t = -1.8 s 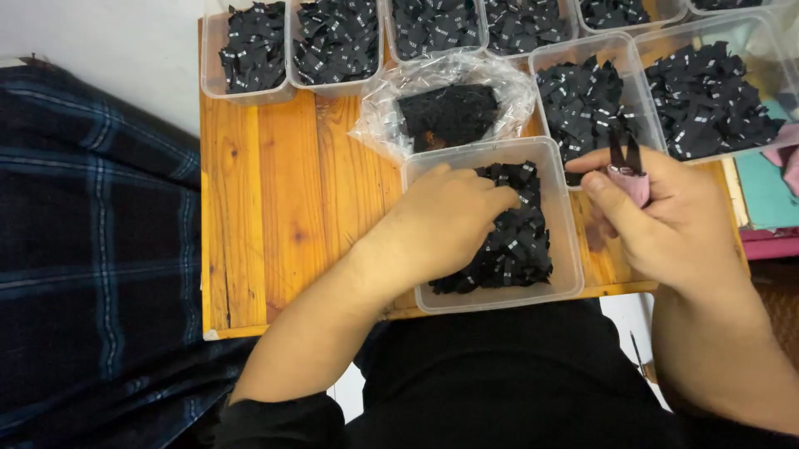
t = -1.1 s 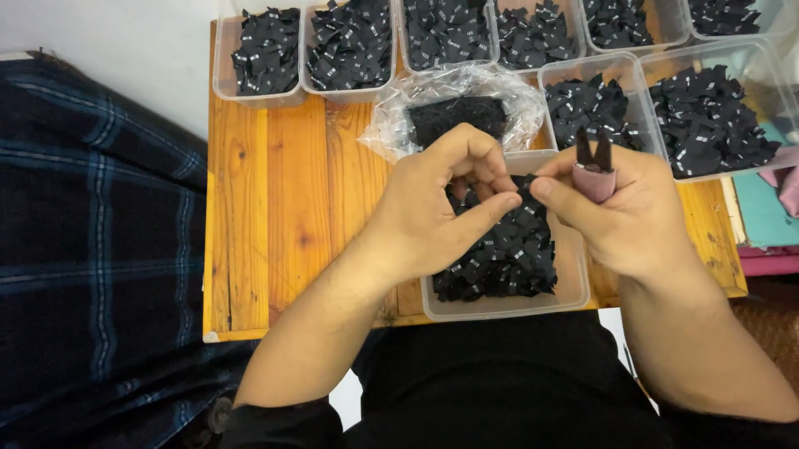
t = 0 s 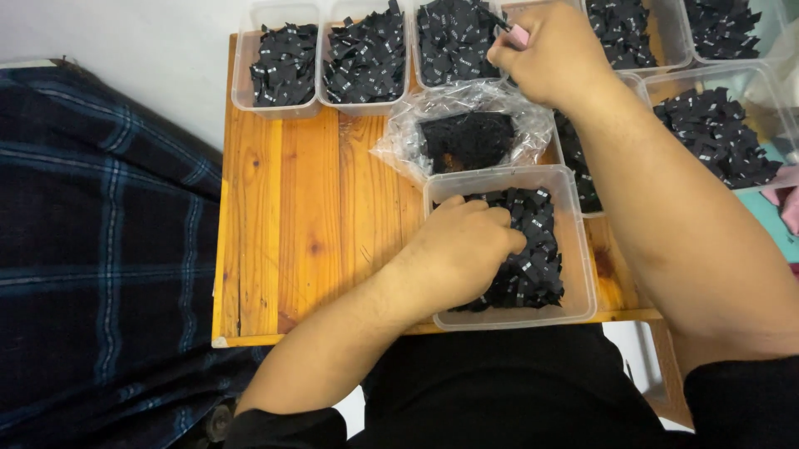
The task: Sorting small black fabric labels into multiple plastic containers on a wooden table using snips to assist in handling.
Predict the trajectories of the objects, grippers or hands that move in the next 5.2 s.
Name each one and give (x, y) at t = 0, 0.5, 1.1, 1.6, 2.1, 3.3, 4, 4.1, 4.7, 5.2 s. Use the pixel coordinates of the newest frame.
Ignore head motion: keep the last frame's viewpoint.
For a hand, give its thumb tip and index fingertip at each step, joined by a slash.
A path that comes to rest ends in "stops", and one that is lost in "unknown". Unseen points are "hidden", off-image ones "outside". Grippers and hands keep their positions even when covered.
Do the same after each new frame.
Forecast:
pink-handled thread snips: (513, 34) (532, 65) (598, 212) (612, 201) (606, 198) (600, 200) (554, 209) (553, 208) (547, 209) (546, 206)
small black fabric label: hidden hidden (526, 222) (541, 213) (538, 207) (536, 209) (524, 191) (524, 192) (527, 196) (530, 197)
left hand: (478, 250)/(506, 263) (510, 238)/(525, 212) (521, 228)/(510, 206) (517, 232)/(529, 207) (533, 217)/(533, 212) (532, 214)/(536, 206) (520, 199)/(523, 185) (521, 201)/(527, 183) (522, 205)/(527, 188) (523, 206)/(528, 190)
right hand: (495, 49)/(535, 55) (498, 79)/(498, 75) (544, 232)/(542, 220) (554, 215)/(554, 210) (550, 207)/(550, 208) (545, 208)/(549, 207) (564, 214)/(537, 225) (562, 215)/(538, 225) (554, 216)/(539, 231) (555, 213)/(544, 236)

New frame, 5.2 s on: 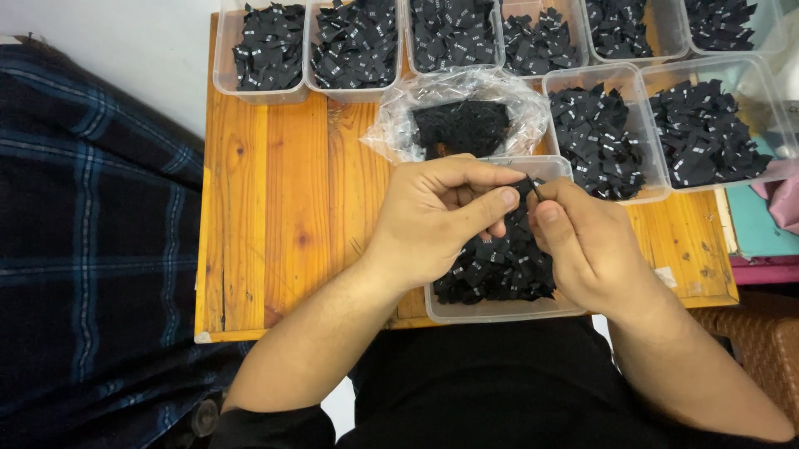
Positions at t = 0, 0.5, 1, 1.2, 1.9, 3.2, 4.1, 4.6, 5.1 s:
pink-handled thread snips: (539, 197) (541, 200) (565, 191) (586, 187) (597, 178) (598, 197) (604, 187) (577, 206) (567, 213)
small black fabric label: (523, 187) (523, 187) (530, 190) (530, 194) (537, 184) (522, 211) (526, 202) (523, 198) (520, 198)
left hand: (516, 197)/(522, 180) (517, 197)/(522, 180) (522, 202)/(527, 180) (529, 211)/(533, 177) (528, 197)/(524, 188) (518, 222)/(523, 222) (518, 212)/(520, 214) (513, 206)/(514, 200) (511, 208)/(517, 205)
right hand: (548, 204)/(536, 228) (551, 207)/(536, 232) (579, 197)/(543, 202) (544, 195)/(544, 200) (556, 184)/(551, 182) (535, 204)/(539, 202) (544, 194)/(543, 195) (571, 210)/(556, 196) (556, 216)/(544, 203)

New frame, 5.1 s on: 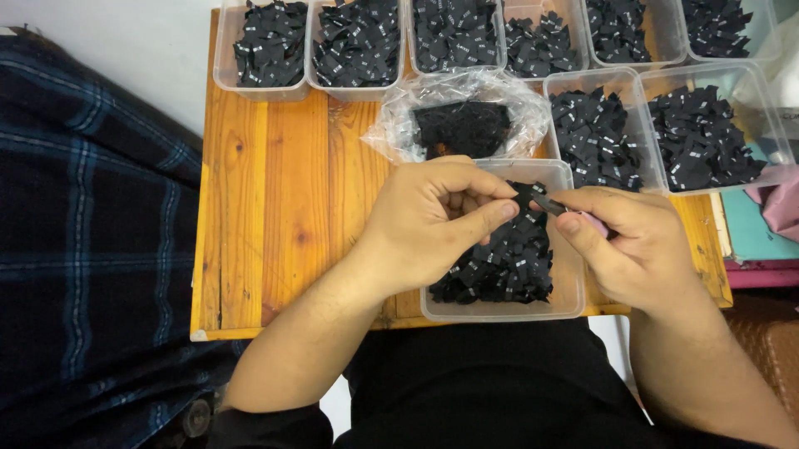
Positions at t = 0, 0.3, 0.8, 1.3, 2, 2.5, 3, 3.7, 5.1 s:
pink-handled thread snips: (568, 213) (570, 212) (563, 216) (564, 220) (558, 227) (559, 228) (575, 214) (754, 139) (572, 197)
small black fabric label: (523, 197) (524, 198) (523, 204) (522, 212) (521, 222) (522, 223) (527, 222) (696, 149) hidden
left hand: (514, 207)/(521, 204) (515, 210)/(518, 202) (517, 215)/(519, 211) (515, 222)/(518, 223) (517, 230)/(518, 232) (517, 231)/(517, 234) (521, 225)/(520, 228) (487, 198)/(509, 190) (495, 193)/(517, 166)
right hand: (558, 217)/(545, 203) (564, 210)/(547, 203) (553, 220)/(543, 205) (551, 226)/(544, 207) (548, 233)/(536, 218) (546, 234)/(536, 220) (537, 224)/(534, 214) (717, 134)/(718, 138) (532, 204)/(533, 196)

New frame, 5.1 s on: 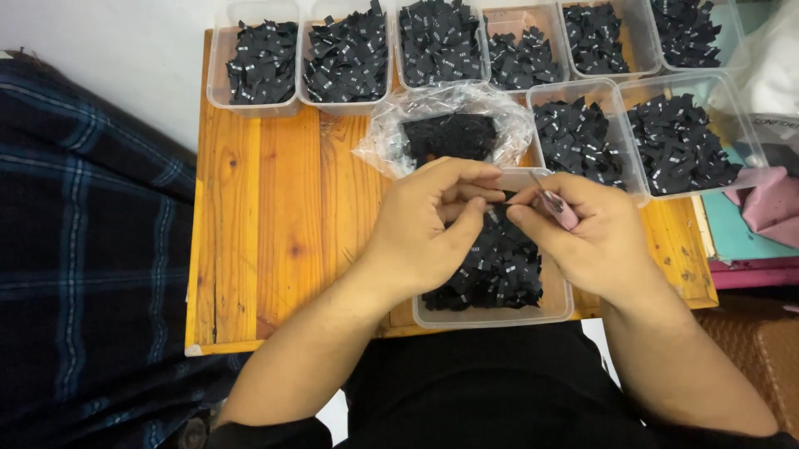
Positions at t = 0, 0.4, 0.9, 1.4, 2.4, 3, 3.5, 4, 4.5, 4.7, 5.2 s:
pink-handled thread snips: (556, 205) (561, 228) (571, 209) (576, 206) (520, 208) (515, 208) (479, 159) (493, 156) (559, 144) (591, 140) (678, 136)
small black fabric label: (498, 208) (509, 207) (514, 210) (515, 209) (497, 194) (496, 195) (467, 149) (469, 143) (500, 169) (525, 160) (617, 145)
left hand: (480, 203)/(500, 176) (502, 214)/(508, 202) (508, 215)/(510, 202) (507, 211)/(513, 203) (491, 194)/(493, 203) (487, 193)/(493, 188) (457, 143)/(464, 147) (465, 152)/(469, 147) (469, 174)/(481, 151) (466, 177)/(475, 167) (457, 246)/(478, 254)
right hand: (518, 212)/(518, 205) (514, 216)/(520, 208) (520, 214)/(524, 207) (523, 209)/(527, 207) (525, 223)/(514, 223) (516, 211)/(507, 220) (489, 156)/(490, 190) (506, 144)/(491, 165) (519, 162)/(519, 156) (552, 151)/(556, 168) (638, 142)/(644, 148)

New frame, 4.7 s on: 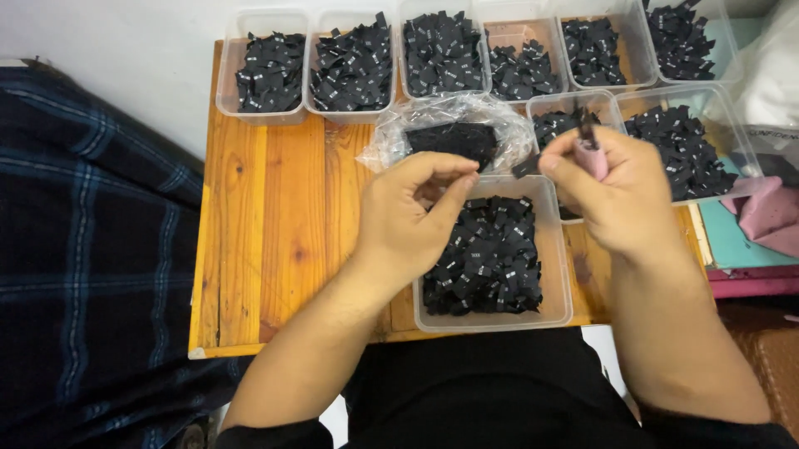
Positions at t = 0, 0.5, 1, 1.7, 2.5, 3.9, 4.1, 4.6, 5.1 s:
pink-handled thread snips: (589, 147) (674, 144) (716, 171) (560, 227) (567, 212) (534, 226) stops
small black fabric label: (526, 166) (615, 152) hidden hidden hidden hidden hidden hidden hidden
small black fabric label: hidden hidden hidden (498, 234) (511, 220) (501, 214) stops
left hand: (468, 182)/(477, 172) (459, 250)/(479, 258) (471, 238)/(499, 222) (487, 239)/(512, 183) (507, 225)/(511, 215) (496, 217)/(496, 215) stops
right hand: (552, 158)/(555, 174) (635, 149)/(641, 155) (685, 169)/(683, 177) (519, 242)/(516, 228) (520, 215)/(521, 219) (530, 236)/(516, 220) stops

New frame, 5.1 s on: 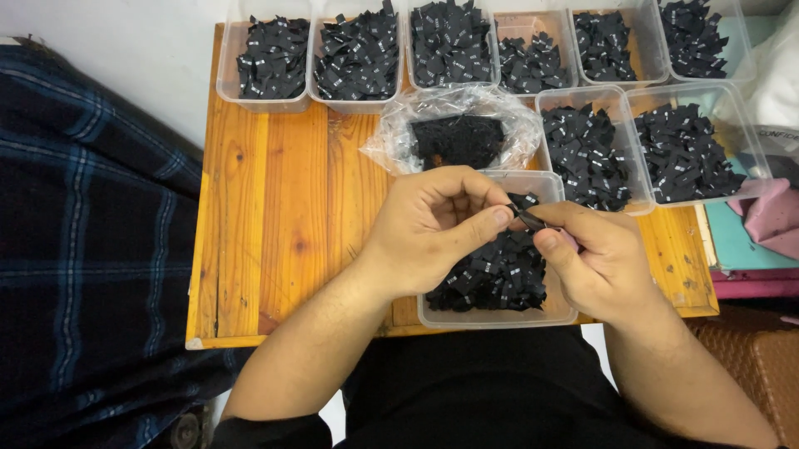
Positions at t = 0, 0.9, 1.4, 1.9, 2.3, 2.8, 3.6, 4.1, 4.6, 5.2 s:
pink-handled thread snips: (539, 222) (534, 221) (537, 217) (534, 215) (530, 213) (492, 160) (545, 160) (593, 145) (645, 56) (588, 43)
small black fabric label: (514, 211) (515, 209) (517, 206) (517, 206) (513, 205) (481, 155) (497, 161) (530, 160) (584, 71) hidden
left hand: (511, 215)/(508, 213) (510, 214)/(509, 212) (507, 207)/(510, 205) (511, 211)/(509, 208) (505, 206)/(505, 209) (477, 151)/(480, 148) (494, 175)/(498, 158) (492, 220)/(504, 213) (463, 247)/(480, 258) (487, 218)/(506, 200)
right hand: (540, 233)/(523, 220) (543, 231)/(519, 223) (540, 227)/(521, 215) (536, 226)/(523, 212) (530, 221)/(517, 210) (501, 157)/(487, 177) (507, 167)/(510, 161) (553, 153)/(560, 166) (604, 63)/(613, 73) (562, 54)/(565, 63)

